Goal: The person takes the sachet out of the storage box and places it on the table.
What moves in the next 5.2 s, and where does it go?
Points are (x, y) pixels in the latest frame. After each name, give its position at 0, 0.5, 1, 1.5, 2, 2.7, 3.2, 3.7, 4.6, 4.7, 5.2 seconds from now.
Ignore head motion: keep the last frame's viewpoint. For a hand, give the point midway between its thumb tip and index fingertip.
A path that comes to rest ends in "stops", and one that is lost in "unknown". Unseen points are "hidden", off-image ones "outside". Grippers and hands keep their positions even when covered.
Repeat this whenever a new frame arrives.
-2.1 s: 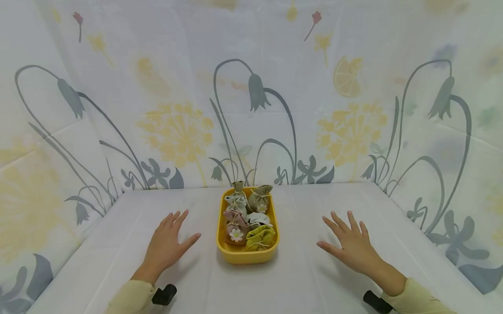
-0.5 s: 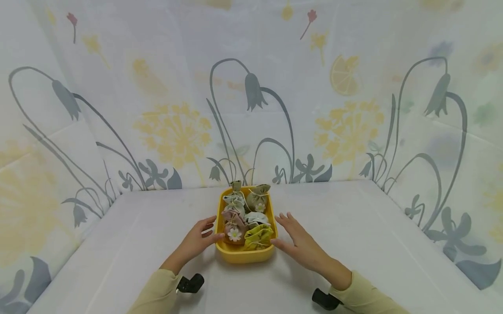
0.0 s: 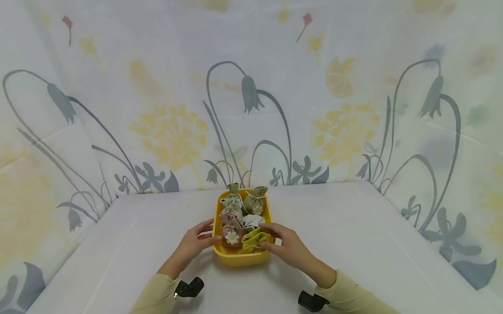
yellow sachet with daisy: (255, 242) (253, 241) (251, 238) (252, 236) (265, 231) (289, 222) (297, 212) (297, 206) (292, 201) stops
right hand: (261, 233) (256, 232) (255, 223) (256, 216) (271, 211) (294, 202) (304, 194) (303, 189) (298, 186) (298, 186) (300, 189)

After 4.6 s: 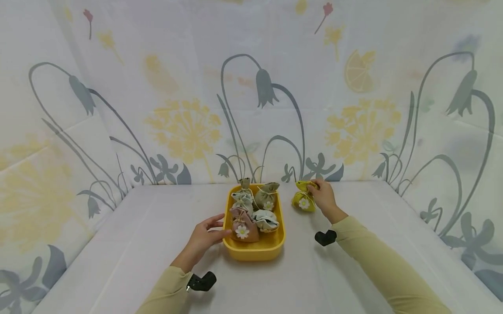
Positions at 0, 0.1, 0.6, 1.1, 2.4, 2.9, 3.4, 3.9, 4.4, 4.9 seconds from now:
right hand: (310, 183) (310, 184) (313, 187) (320, 195) (288, 217) (273, 223) (268, 219) (269, 216) (271, 210) (274, 209)

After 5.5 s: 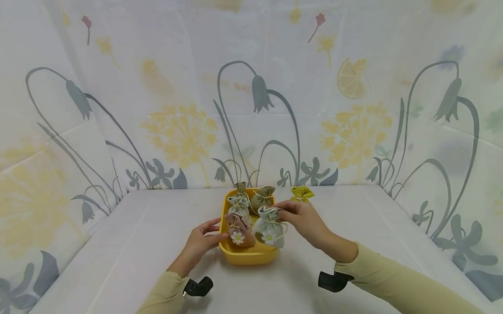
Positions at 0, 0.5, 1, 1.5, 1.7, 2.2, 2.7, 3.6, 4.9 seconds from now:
pale blue sachet with daisy: (269, 230) (287, 233) (309, 229) (326, 218) (328, 214) (328, 206) stops
right hand: (276, 210) (294, 212) (318, 207) (334, 199) (336, 196) (337, 190) (336, 192) (340, 206) (293, 220)

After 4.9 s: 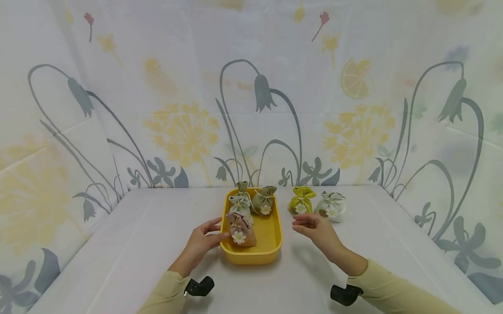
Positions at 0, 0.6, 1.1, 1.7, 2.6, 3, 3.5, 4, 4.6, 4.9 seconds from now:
pink sachet with daisy: (241, 231) (241, 231) (241, 231) (240, 231) (241, 233) (244, 233) (258, 231) (277, 230) (303, 226) (304, 222)
right hand: (295, 220) (274, 221) (256, 218) (242, 220) (247, 217) (253, 215) (267, 213) (286, 210) (311, 208) (315, 204)

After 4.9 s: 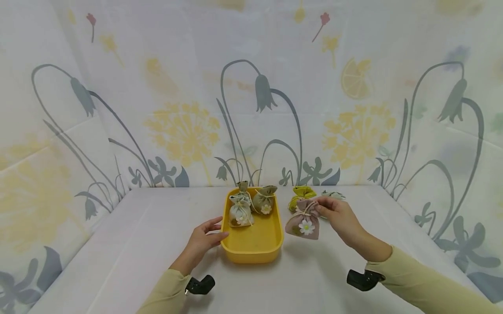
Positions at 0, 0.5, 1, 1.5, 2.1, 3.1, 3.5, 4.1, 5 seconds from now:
right hand: (316, 204) (315, 200) (313, 202) (322, 209) (318, 217) (288, 208) (280, 198) (276, 183) (268, 195)

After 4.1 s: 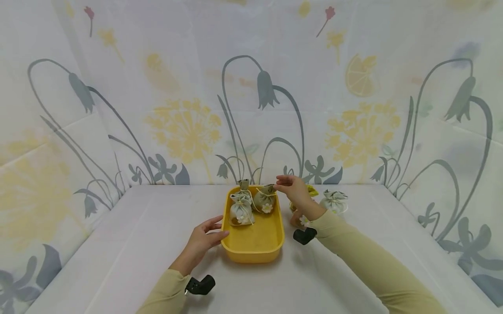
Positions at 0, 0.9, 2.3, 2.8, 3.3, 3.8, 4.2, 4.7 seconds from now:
olive sachet with daisy: (265, 200) (264, 204) (266, 230) (271, 229) (295, 225) (324, 223) (336, 220) (335, 221)
right hand: (278, 182) (270, 194) (276, 215) (284, 214) (308, 209) (335, 207) (346, 205) (342, 207)

